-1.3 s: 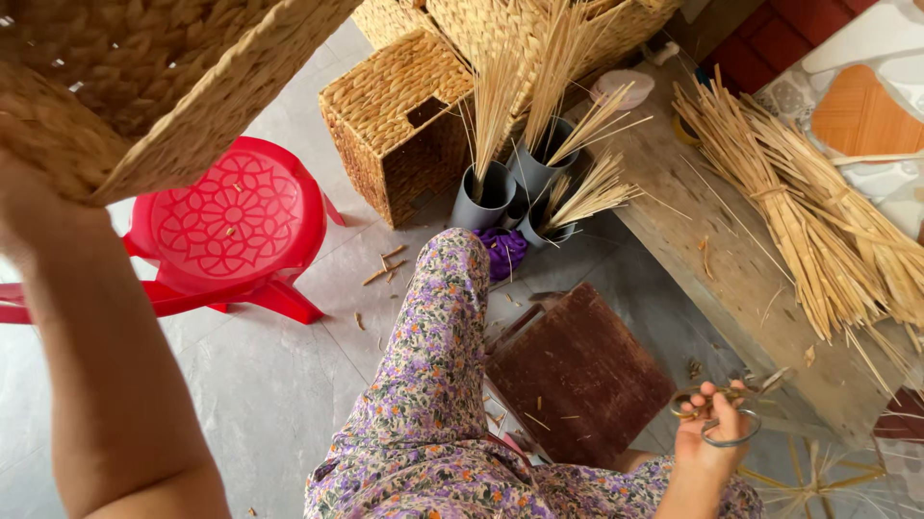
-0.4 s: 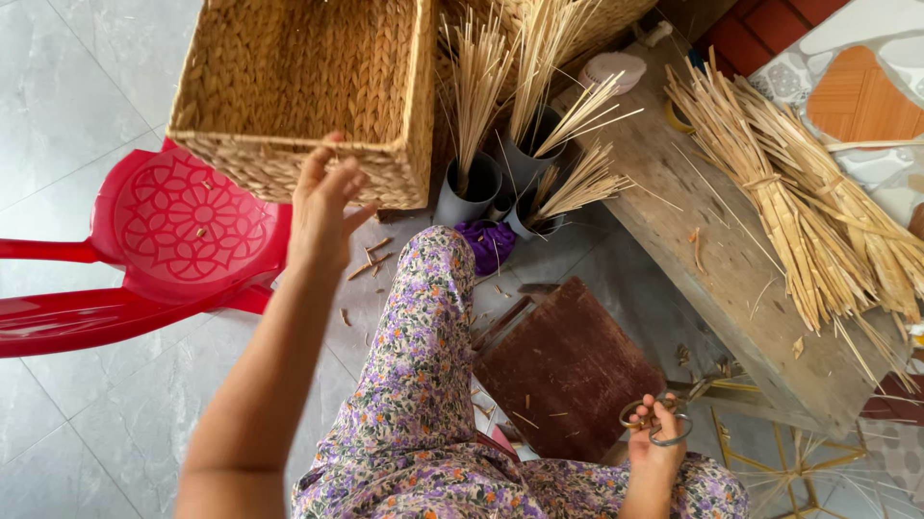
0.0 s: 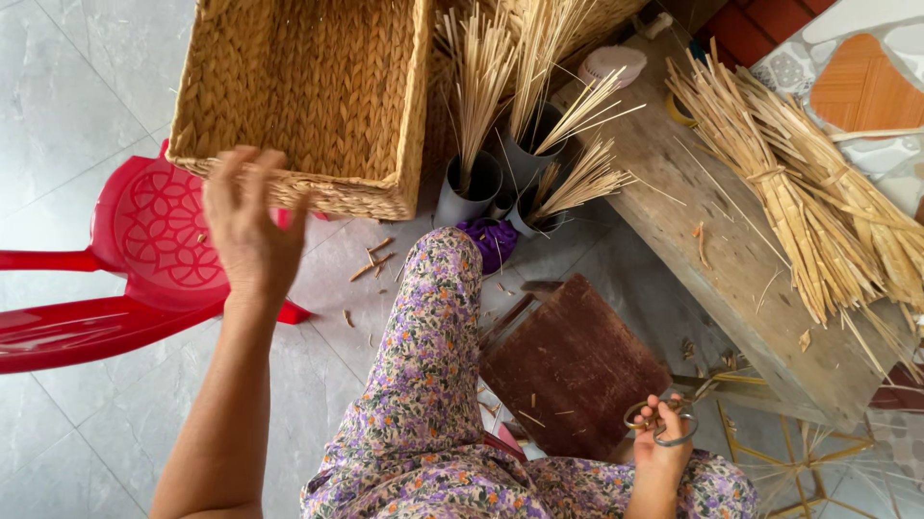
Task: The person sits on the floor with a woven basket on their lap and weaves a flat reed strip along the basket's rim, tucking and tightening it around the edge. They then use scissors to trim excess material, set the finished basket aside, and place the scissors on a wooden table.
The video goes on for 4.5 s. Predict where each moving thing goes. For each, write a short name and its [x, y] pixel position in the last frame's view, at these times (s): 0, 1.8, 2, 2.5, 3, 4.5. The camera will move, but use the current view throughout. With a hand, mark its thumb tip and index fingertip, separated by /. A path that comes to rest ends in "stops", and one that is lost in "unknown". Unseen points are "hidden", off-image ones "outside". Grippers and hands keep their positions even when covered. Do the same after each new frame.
woven rectangular basket: [303, 101] [286, 55] [277, 73] [292, 39] stops
metal scissors: [674, 409] [647, 476] [652, 485] [654, 464] [646, 438] [593, 332]
left hand: [308, 190]/[272, 156] outside/[229, 10] [213, 14]/[225, 24] [251, 54]/[202, 29] [332, 128]/[278, 121] [464, 285]/[478, 271]
right hand: [665, 397]/[676, 386] [622, 467]/[640, 445] [628, 473]/[644, 449] [633, 452]/[644, 434] [629, 417]/[636, 401] [570, 328]/[609, 321]

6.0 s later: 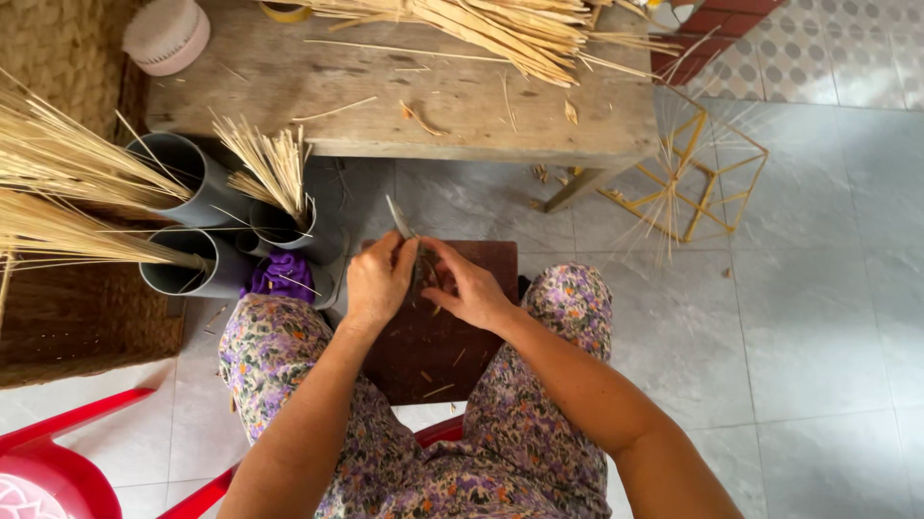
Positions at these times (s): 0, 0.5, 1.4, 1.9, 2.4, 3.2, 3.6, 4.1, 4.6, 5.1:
metal scissors: [416, 252] [420, 257] [375, 186] [365, 194] [379, 199] [400, 172] [441, 133] [429, 141] [449, 176] [429, 171]
tied bundle of dried reeds: [440, 14] [440, 14] [447, 19] outside outside stops
left hand: [413, 239]/[402, 248] [427, 213]/[416, 231] [346, 157]/[380, 169] [341, 176]/[377, 189] [354, 175]/[387, 190] [388, 160]/[408, 161] [355, 261]/[350, 258] [351, 337]/[345, 343] [322, 442]/[315, 446] [323, 442]/[308, 457]
right hand: [427, 296]/[430, 237] [433, 288]/[432, 238] [458, 47]/outside unknown

